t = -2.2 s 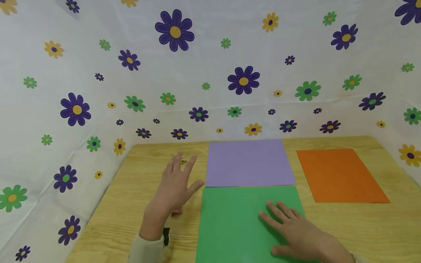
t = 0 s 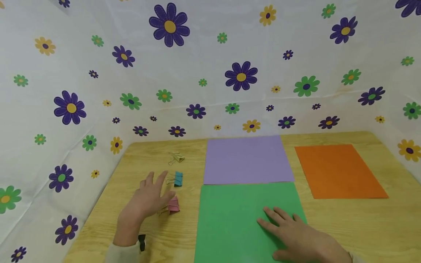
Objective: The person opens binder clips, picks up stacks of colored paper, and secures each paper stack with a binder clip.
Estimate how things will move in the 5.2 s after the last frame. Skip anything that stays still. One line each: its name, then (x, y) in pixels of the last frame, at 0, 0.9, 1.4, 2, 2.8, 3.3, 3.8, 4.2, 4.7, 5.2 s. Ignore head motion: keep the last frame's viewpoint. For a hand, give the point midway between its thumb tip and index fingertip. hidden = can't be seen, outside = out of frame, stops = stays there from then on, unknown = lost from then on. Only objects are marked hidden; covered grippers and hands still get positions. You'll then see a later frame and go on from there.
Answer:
pink binder clip: (174, 205) (174, 205) (172, 205) (173, 205) (172, 204) (169, 206) (170, 204) (175, 189) (165, 168) (153, 148)
left hand: (167, 179) (161, 193) (163, 198) (160, 199) (159, 198) (159, 196) (159, 192) (160, 182) (150, 171) (146, 155)

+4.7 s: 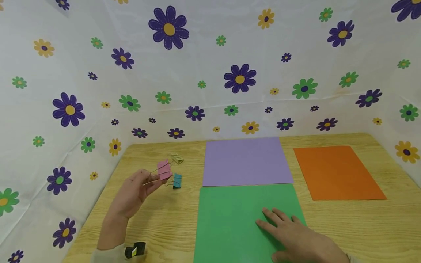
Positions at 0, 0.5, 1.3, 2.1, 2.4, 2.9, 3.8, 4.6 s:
pink binder clip: (164, 170) (154, 149) (144, 146) (148, 148) stops
left hand: (149, 173) (145, 156) (137, 152) (142, 156) stops
right hand: (254, 233) (254, 233) (255, 233) (253, 233) (254, 231) (254, 228) (257, 224) (262, 218)

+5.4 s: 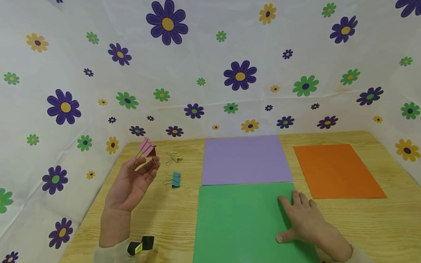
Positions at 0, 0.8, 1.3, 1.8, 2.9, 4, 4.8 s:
right hand: (267, 213) (266, 210) (267, 209) (267, 209) (265, 208) (271, 200) (273, 198)

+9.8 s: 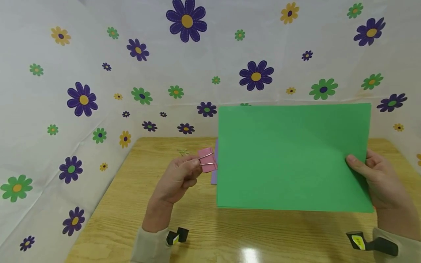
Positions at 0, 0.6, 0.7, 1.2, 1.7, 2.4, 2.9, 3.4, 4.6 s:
pink binder clip: (207, 160) (210, 164) (210, 165) (214, 170) (216, 170) (217, 172) (215, 170) (214, 169) (210, 167)
green paper stack: (293, 159) (295, 161) (293, 162) (291, 164) (287, 166) (286, 168) (283, 167) (280, 165) (273, 166)
left hand: (196, 161) (198, 164) (198, 165) (204, 166) (204, 167) (205, 168) (204, 169) (202, 165) (198, 163)

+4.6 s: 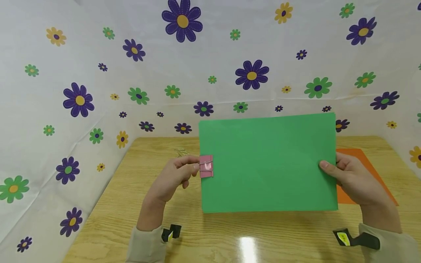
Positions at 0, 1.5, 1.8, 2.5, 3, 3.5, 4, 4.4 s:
pink binder clip: (207, 166) (205, 177) (205, 185) (205, 199) (204, 207) (205, 211) (207, 215) (207, 219)
green paper stack: (268, 164) (265, 179) (264, 187) (262, 199) (261, 211) (259, 214) (259, 218) (258, 226)
left hand: (195, 162) (194, 173) (194, 183) (194, 197) (192, 206) (192, 212) stops
right hand: (304, 159) (300, 178) (299, 185) (300, 198) (309, 205) unknown

